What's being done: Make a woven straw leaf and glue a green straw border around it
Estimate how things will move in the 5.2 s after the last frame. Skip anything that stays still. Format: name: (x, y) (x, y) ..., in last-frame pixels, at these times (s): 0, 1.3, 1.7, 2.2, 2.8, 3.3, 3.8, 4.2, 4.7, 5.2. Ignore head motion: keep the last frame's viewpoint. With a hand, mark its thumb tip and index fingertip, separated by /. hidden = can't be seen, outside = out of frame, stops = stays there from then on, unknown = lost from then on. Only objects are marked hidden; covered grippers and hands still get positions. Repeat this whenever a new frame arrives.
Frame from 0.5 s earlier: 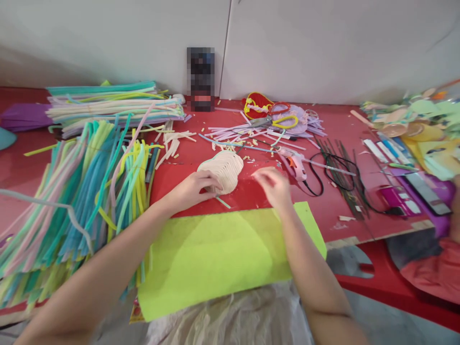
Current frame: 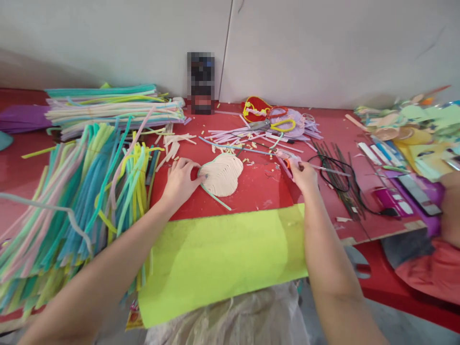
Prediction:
pink hot glue gun: hidden (250, 202) (250, 202) (252, 202) (257, 204) (262, 205) (265, 204) (268, 204) (268, 202) (300, 175)
left hand: (203, 175)/(200, 167) (209, 194)/(218, 184) stops

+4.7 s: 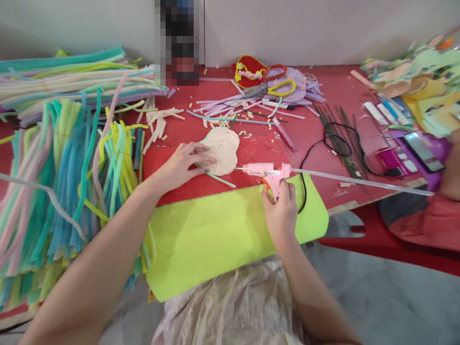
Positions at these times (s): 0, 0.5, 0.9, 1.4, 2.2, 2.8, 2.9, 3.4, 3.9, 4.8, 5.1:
pink hot glue gun: (270, 173) (303, 142) (292, 140) stops
left hand: (208, 168)/(214, 162) (207, 169)/(214, 163) (214, 175)/(218, 174) (216, 171)/(220, 172) (217, 165)/(221, 168) (220, 166)/(224, 169) (219, 166)/(223, 169) (220, 167)/(224, 170) (222, 168)/(222, 171) (226, 168)/(227, 169) (229, 167)/(233, 167)
right hand: (265, 189)/(275, 178) (294, 155)/(304, 153) (283, 151)/(294, 144) (231, 183)/(233, 182) (238, 173)/(235, 174) (237, 171)/(236, 172) stops

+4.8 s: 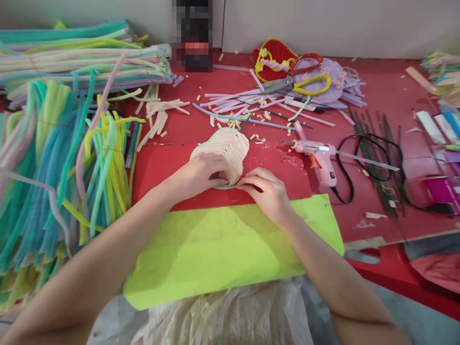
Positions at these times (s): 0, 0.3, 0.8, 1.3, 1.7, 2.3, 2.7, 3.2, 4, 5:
left hand: (228, 180)/(229, 181) (231, 179)/(237, 179) stops

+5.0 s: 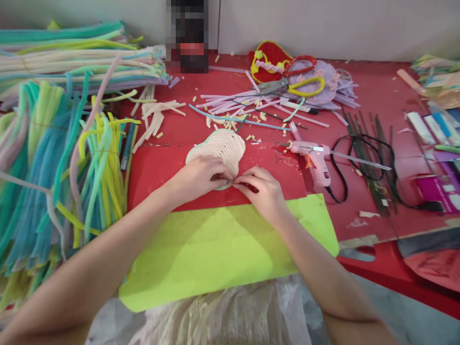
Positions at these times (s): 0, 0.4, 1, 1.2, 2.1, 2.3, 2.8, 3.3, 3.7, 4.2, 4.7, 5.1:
left hand: (227, 180)/(232, 181) (229, 179)/(231, 181) (229, 180)/(231, 180) (228, 179)/(232, 181) (219, 180)/(229, 182) (214, 179)/(228, 181) (216, 180)/(226, 182) (222, 182)/(228, 183) (225, 181)/(229, 182) (227, 179)/(229, 177) (227, 179)/(229, 178) (202, 147)/(206, 149)

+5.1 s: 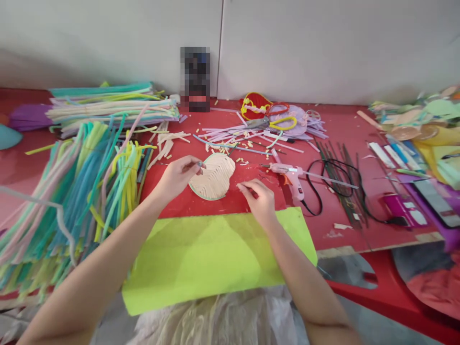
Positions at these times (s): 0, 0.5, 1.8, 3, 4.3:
left hand: (200, 166)/(203, 168) (224, 200)/(226, 196) (222, 198)/(224, 197) (193, 177)/(190, 175) (195, 180)/(189, 167)
right hand: (241, 187)/(238, 187) (233, 194)/(230, 193) (230, 193)/(227, 192) (233, 193)/(227, 188) (237, 173)/(235, 174)

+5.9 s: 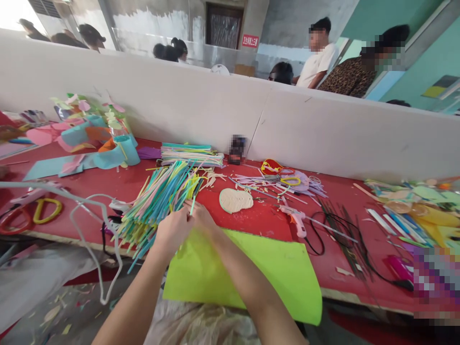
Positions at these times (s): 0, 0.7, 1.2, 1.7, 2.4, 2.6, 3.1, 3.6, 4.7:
light green pipe cleaner: (193, 205) (254, 199) (288, 206) (260, 191) (264, 190) (264, 190) (259, 194) (253, 196) (264, 200)
left hand: (190, 216)/(188, 221) (240, 211)/(239, 216) (224, 196)/(226, 192) (240, 214)/(242, 208) (237, 211)/(238, 208) (239, 215)/(240, 212) (229, 205)/(231, 202) (224, 198)/(222, 194) (220, 198)/(223, 198)

